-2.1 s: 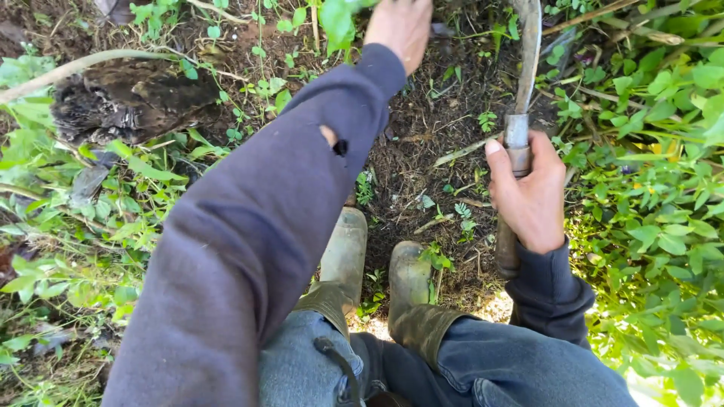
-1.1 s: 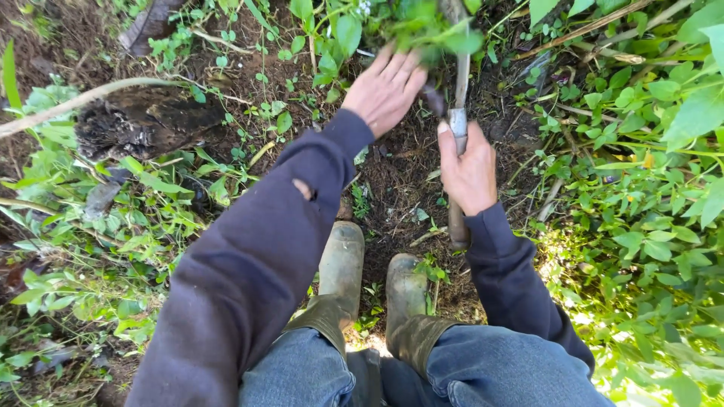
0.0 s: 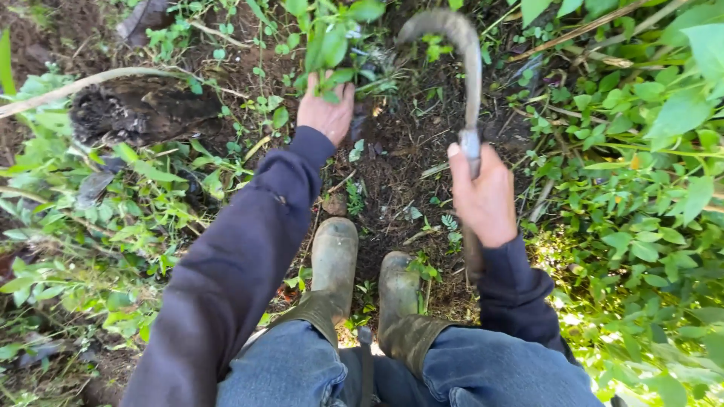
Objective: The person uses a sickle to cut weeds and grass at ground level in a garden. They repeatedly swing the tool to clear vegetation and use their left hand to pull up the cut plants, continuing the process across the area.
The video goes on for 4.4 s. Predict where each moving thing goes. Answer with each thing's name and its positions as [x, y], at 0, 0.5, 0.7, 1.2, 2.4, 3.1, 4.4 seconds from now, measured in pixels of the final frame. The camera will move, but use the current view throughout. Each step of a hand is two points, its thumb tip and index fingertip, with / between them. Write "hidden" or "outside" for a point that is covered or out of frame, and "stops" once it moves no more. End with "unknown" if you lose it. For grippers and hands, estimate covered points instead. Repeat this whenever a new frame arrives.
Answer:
curved sickle with wooden handle: [469, 139] [454, 144] [454, 135] [429, 130] [387, 113] [440, 131] [473, 98]
bunch of leafy green weeds: [334, 51] [338, 40] [312, 18] [315, 29] [321, 54] [329, 92] [350, 26]
left hand: [344, 103]/[348, 82] [358, 94]/[372, 73] [331, 81]/[337, 70] [346, 102]/[340, 90] [333, 100]/[330, 86] [332, 142]/[345, 116] [382, 38]/[377, 31]
right hand: [450, 153]/[455, 172] [439, 154]/[446, 175] [440, 142]/[440, 159] [412, 145]/[427, 157] [375, 147]/[395, 146] [426, 161]/[438, 157] [457, 125]/[460, 127]

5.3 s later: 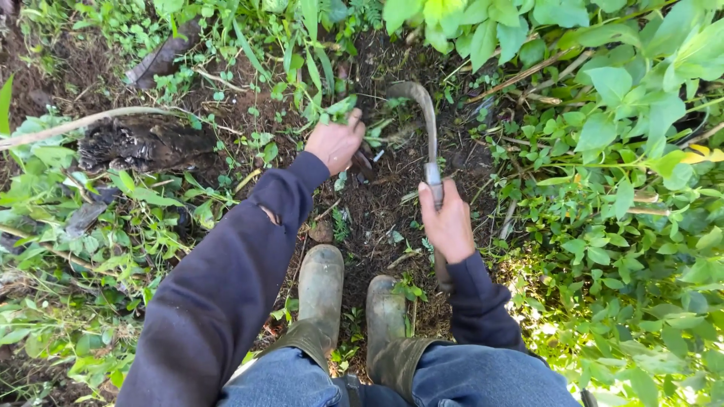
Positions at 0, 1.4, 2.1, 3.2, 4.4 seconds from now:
curved sickle with wooden handle: [432, 171] [424, 182] [464, 151] [440, 121] [475, 123]
bunch of leafy green weeds: [336, 110] [325, 101] [285, 95] hidden hidden
left hand: [344, 146]/[355, 128] [334, 121]/[338, 115] [293, 162]/[320, 118] [357, 73]/[358, 73] [342, 83]/[354, 80]
right hand: [425, 183]/[430, 190] [414, 194]/[421, 202] [457, 164]/[459, 173] [431, 125]/[433, 141] [454, 131]/[448, 140]

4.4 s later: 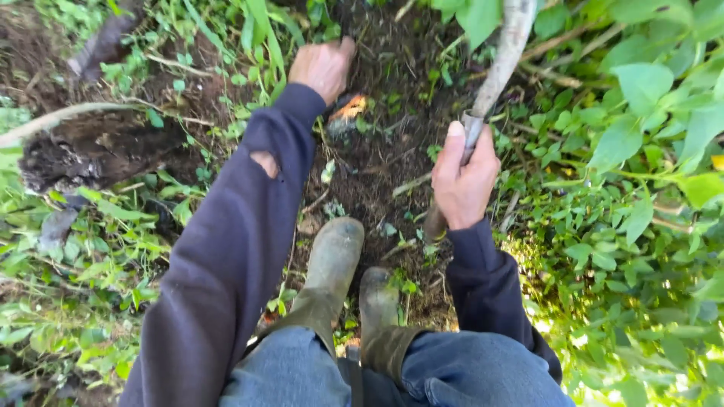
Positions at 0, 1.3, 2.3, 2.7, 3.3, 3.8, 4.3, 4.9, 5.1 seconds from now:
curved sickle with wooden handle: [472, 123] [364, 146] [403, 163] [377, 171] [390, 146] [335, 128] [322, 138] [352, 169] [360, 148]
left hand: [323, 60]/[337, 56] [299, 114]/[294, 106] [279, 130]/[286, 125] [311, 169]/[296, 123] [321, 146]/[329, 126] [263, 84]/[255, 63] [254, 131]/[260, 118] [260, 133]/[253, 109] [286, 99]/[268, 92]
right hand: [446, 134]/[440, 142] [350, 158]/[367, 165] [387, 188]/[400, 202] [365, 183]/[383, 186] [378, 156]/[390, 163] [325, 141]/[332, 147] [314, 152]/[327, 156] [337, 175]/[352, 186] [346, 160]/[358, 173]

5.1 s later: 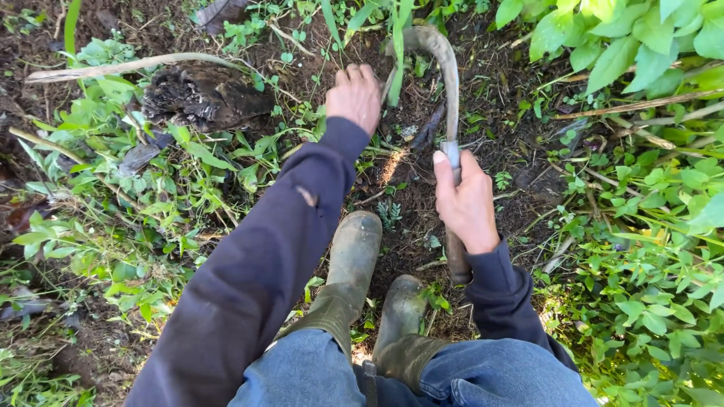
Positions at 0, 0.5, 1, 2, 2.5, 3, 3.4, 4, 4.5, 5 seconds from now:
curved sickle with wooden handle: [450, 150] [410, 145] [401, 168] [461, 167] [418, 155] [406, 163] [428, 210] [496, 195] [619, 217] [596, 219]
left hand: [372, 91]/[358, 80] [344, 93]/[343, 100] [338, 97]/[341, 98] [342, 127]/[345, 132] [350, 107]/[345, 104] [340, 122]/[340, 124] [346, 156]/[345, 154] [354, 151]/[347, 143] [521, 135]/[535, 125] [517, 94]/[520, 85]
right hand: [435, 159]/[439, 175] [401, 152]/[411, 162] [398, 160]/[409, 171] [439, 178]/[449, 193] [405, 162]/[415, 173] [402, 176]/[407, 183] [419, 224]/[430, 228] [479, 208]/[489, 215] [601, 222]/[588, 228] [578, 221]/[569, 229]

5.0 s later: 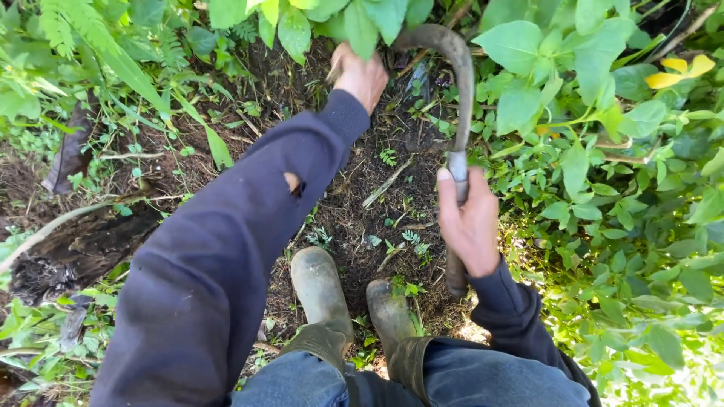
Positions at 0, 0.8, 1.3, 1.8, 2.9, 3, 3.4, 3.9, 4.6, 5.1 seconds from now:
curved sickle with wooden handle: [458, 163] [397, 156] [406, 193] [459, 142] [378, 104] [382, 110] [404, 124] [399, 80] [389, 90] [382, 117]
left hand: [355, 78]/[352, 69] [317, 104]/[321, 96] [290, 114]/[292, 113] [350, 94]/[360, 77] [309, 56]/[299, 55] [306, 59]/[295, 56] [295, 64]/[297, 41] [292, 63]/[290, 63] [293, 71]/[297, 37] [287, 72]/[292, 55]
right hand: [442, 175]/[445, 183] [382, 162]/[396, 173] [389, 187]/[407, 200] [441, 153]/[445, 167] [366, 111]/[377, 126] [367, 118]/[380, 131] [391, 137]/[407, 155] [383, 92]/[394, 108] [371, 99]/[378, 108] [366, 113]/[379, 138]

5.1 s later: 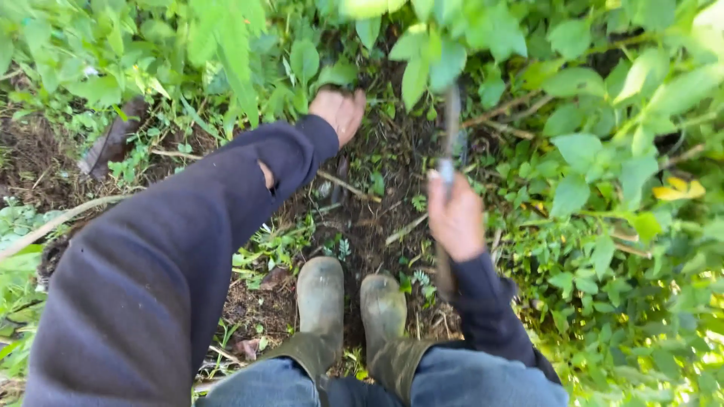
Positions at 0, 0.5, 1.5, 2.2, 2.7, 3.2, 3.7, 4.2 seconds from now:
curved sickle with wooden handle: [446, 170] [445, 150] [432, 152] [419, 173] [440, 166] [420, 137] [416, 138] [441, 182]
left hand: [351, 105]/[356, 90] [352, 104]/[359, 88] [348, 115]/[349, 103] [336, 141]/[342, 124] [356, 139]/[357, 125] [357, 82]/[361, 67] [358, 89]/[360, 84] [353, 105]/[357, 94]
right hand: [434, 164]/[437, 186] [430, 161]/[433, 177] [420, 164]/[424, 177] [408, 189]/[420, 199] [425, 176]/[430, 182] [417, 137]/[414, 153] [405, 143]/[410, 163] [421, 175]/[429, 197]

